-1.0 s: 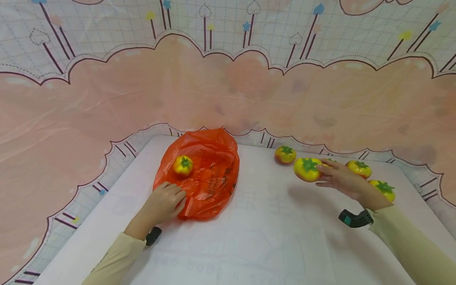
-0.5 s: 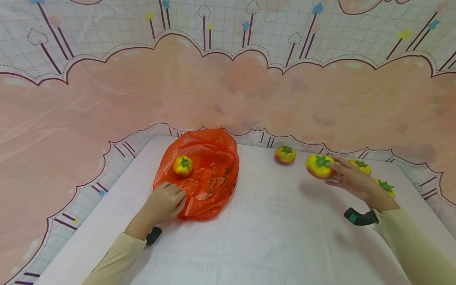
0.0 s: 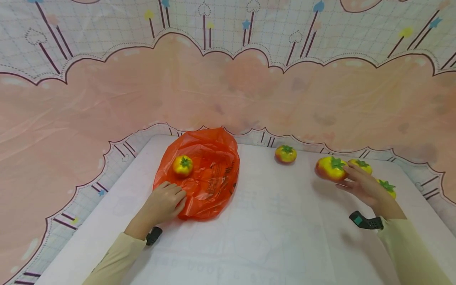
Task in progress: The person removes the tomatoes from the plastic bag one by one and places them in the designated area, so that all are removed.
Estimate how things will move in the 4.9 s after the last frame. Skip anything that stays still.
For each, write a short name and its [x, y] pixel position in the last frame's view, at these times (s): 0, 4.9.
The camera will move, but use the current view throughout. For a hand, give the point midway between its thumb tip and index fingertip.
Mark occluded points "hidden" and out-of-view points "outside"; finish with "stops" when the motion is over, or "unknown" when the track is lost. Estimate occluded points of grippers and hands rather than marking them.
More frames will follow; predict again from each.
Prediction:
yellow-red tomato: [332, 169] [346, 185]

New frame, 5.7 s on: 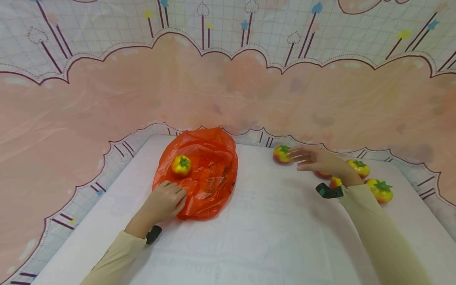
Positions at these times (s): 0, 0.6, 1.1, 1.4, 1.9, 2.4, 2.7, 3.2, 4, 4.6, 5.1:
right hand: [287, 160] [240, 154] [211, 155] [199, 155] [189, 155] [184, 155] [183, 156] [182, 159] [182, 164] stops

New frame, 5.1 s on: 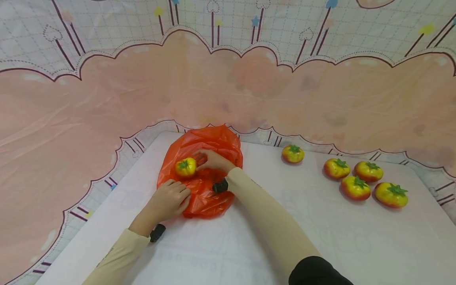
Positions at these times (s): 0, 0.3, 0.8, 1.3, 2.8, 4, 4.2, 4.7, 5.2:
yellow-red tomato: [186, 168] [186, 167] [187, 167] [188, 166] [189, 164] [191, 164] [191, 164] [193, 164] [194, 161]

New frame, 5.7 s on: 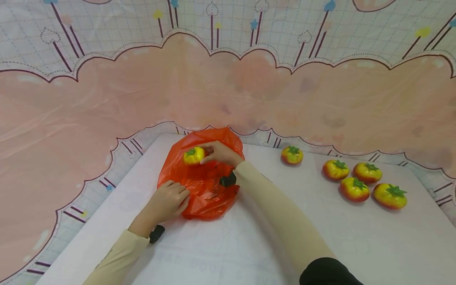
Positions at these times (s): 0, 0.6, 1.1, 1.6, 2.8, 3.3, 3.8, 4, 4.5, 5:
yellow-red tomato: [194, 157] [194, 146] [198, 147] [208, 152] [257, 153] [267, 154] [267, 155] [265, 155] [263, 157] [262, 158]
right hand: [193, 154] [194, 145] [198, 145] [209, 150] [257, 152] [267, 153] [267, 154] [266, 154] [264, 155] [262, 156]

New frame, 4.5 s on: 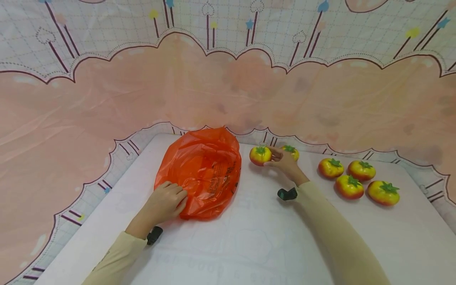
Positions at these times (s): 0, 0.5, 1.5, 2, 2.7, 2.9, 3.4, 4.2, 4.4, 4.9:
right hand: [260, 154] [258, 155] [256, 158] [257, 158] [259, 159] [260, 159] [260, 159] [263, 159] [265, 160] [273, 163]

